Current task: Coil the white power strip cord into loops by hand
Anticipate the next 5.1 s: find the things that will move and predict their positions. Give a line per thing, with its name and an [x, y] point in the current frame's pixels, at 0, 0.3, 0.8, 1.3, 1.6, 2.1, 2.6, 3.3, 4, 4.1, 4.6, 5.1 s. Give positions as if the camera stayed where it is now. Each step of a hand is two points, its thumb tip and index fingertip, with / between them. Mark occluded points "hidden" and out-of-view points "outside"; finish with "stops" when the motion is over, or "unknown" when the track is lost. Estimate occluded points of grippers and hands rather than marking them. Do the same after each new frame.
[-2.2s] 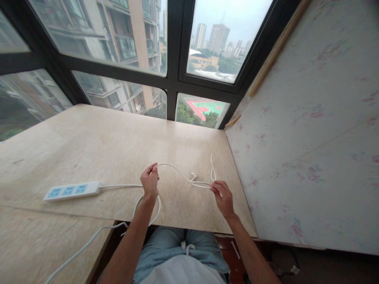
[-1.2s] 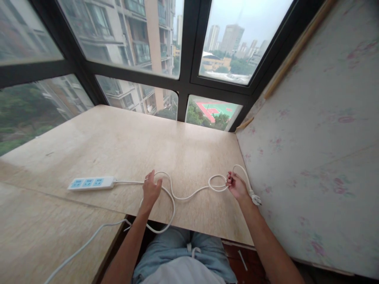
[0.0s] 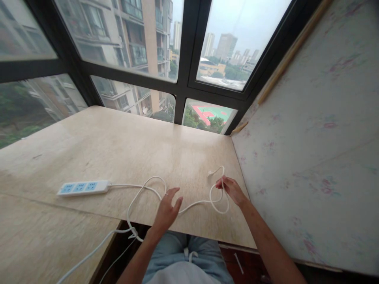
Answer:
white power strip with cord: [192, 204] [176, 212] [178, 212] [177, 212] [174, 214] [172, 216] [171, 217] [206, 205] [210, 203] [211, 205] [212, 215] [216, 224]
left hand: [180, 197]/[179, 189] [213, 206]/[207, 195] [208, 197]/[209, 194] [207, 196]/[210, 191] [205, 197]/[210, 193] [209, 196]/[211, 193] [209, 212]/[201, 197] [195, 210]/[200, 203] [209, 197]/[206, 202] [210, 200]/[208, 204] [205, 209]/[208, 215] [206, 217]/[211, 223]
right hand: [222, 176]/[218, 185] [227, 184]/[222, 189] [240, 203]/[243, 198] [240, 200]/[240, 199] [242, 202]/[242, 196] [227, 190]/[225, 183] [229, 195]/[227, 190] [229, 198]/[228, 197] [233, 204]/[232, 201] [233, 205]/[230, 202] [230, 201]/[227, 199] [225, 200]/[221, 199]

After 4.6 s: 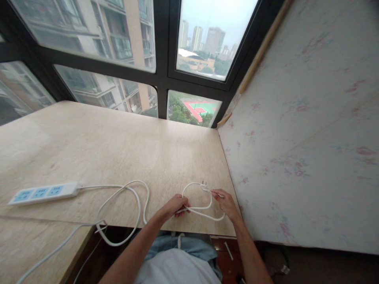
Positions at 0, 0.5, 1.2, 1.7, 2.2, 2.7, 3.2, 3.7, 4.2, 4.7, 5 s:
white power strip with cord: [194, 209] [198, 218] [199, 214] [195, 198] [190, 199] [188, 185] [184, 203] [183, 203] [183, 210] [183, 213] [183, 213]
left hand: [187, 204]/[190, 209] [187, 212]/[192, 218] [206, 197]/[201, 202] [189, 172]/[189, 183] [174, 175]/[179, 183] [169, 172]/[174, 179] [164, 184]/[169, 181] [173, 195]/[172, 193] [165, 189]/[178, 193] [161, 182]/[173, 195] [169, 185]/[172, 193]
right hand: [213, 193]/[210, 192] [207, 193]/[205, 192] [198, 195]/[195, 195] [205, 191]/[198, 181] [196, 196]/[192, 189] [181, 217]/[177, 208] [201, 184]/[199, 184] [195, 187]/[191, 183] [197, 186]/[190, 185] [194, 187]/[190, 190] [195, 187]/[191, 189]

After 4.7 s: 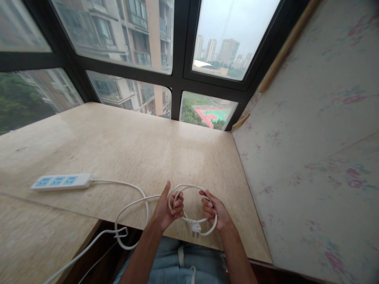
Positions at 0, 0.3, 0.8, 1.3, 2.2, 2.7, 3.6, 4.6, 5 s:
white power strip with cord: [192, 219] [193, 219] [192, 222] [194, 214] [198, 212] [199, 212] [203, 226] [209, 223] [206, 228]
left hand: [171, 182]/[182, 197] [179, 185]/[182, 194] [175, 185]/[170, 191] [173, 179]/[169, 187] [175, 187]/[174, 199] [176, 193]/[177, 210] [194, 188]/[201, 198] [209, 203]/[210, 220] [219, 206]/[212, 234]
right hand: [206, 191]/[201, 193] [207, 191]/[202, 193] [211, 192]/[203, 191] [218, 196]/[204, 189] [215, 198]/[209, 200] [213, 198]/[208, 195] [217, 200]/[211, 209] [211, 217]/[213, 227] [207, 226]/[212, 230]

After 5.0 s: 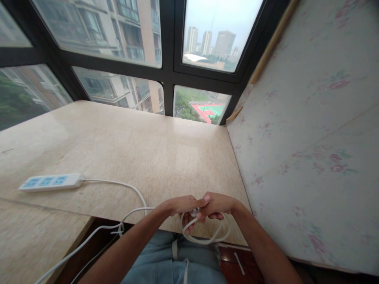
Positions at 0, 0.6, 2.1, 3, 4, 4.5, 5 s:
white power strip with cord: [197, 219] [194, 217] [200, 193] [188, 184] [185, 179] [179, 184] [180, 182]
left hand: [209, 197]/[202, 225] [207, 198]/[201, 223] [184, 160]/[186, 177] [167, 174]/[174, 179] [176, 185]/[177, 174] [164, 172]/[174, 173] [159, 172]/[171, 172]
right hand: [197, 218]/[203, 221] [197, 217]/[198, 221] [189, 208]/[186, 207] [200, 181]/[194, 171] [197, 169]/[193, 169] [186, 165]/[182, 168] [188, 164]/[183, 166]

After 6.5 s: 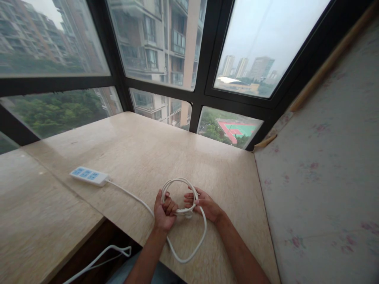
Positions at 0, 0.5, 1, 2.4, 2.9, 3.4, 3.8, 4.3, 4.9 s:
left hand: [161, 191]/[167, 197] [159, 192]/[164, 198] [164, 190]/[169, 193] [170, 190]/[176, 192] [173, 190]/[175, 191] [168, 187]/[175, 188] [168, 188]/[175, 186] [165, 189]/[170, 189] [164, 188]/[172, 191]
right hand: [195, 204]/[190, 189] [197, 204]/[190, 196] [199, 194]/[195, 189] [203, 192]/[200, 187] [202, 193]/[197, 189] [197, 196]/[192, 195] [194, 205]/[190, 207] [197, 196]/[192, 197] [198, 194]/[195, 191]

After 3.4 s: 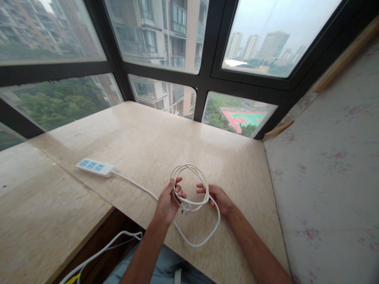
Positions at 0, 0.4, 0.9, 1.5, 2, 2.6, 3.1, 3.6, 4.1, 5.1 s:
left hand: [174, 178]/[181, 179] [174, 179]/[181, 177] [171, 180]/[176, 181] [170, 179]/[178, 182] [174, 179]/[176, 184] [178, 184]/[180, 186] [180, 187]/[181, 188] [180, 188]/[181, 189] [181, 185]/[182, 189] [179, 184]/[179, 188]
right hand: [204, 187]/[199, 186] [202, 196]/[197, 197] [204, 187]/[199, 188] [206, 185]/[201, 182] [208, 183]/[204, 179] [211, 185]/[207, 176] [213, 187]/[208, 177] [213, 190]/[209, 179] [206, 183]/[205, 183] [203, 183]/[204, 183]

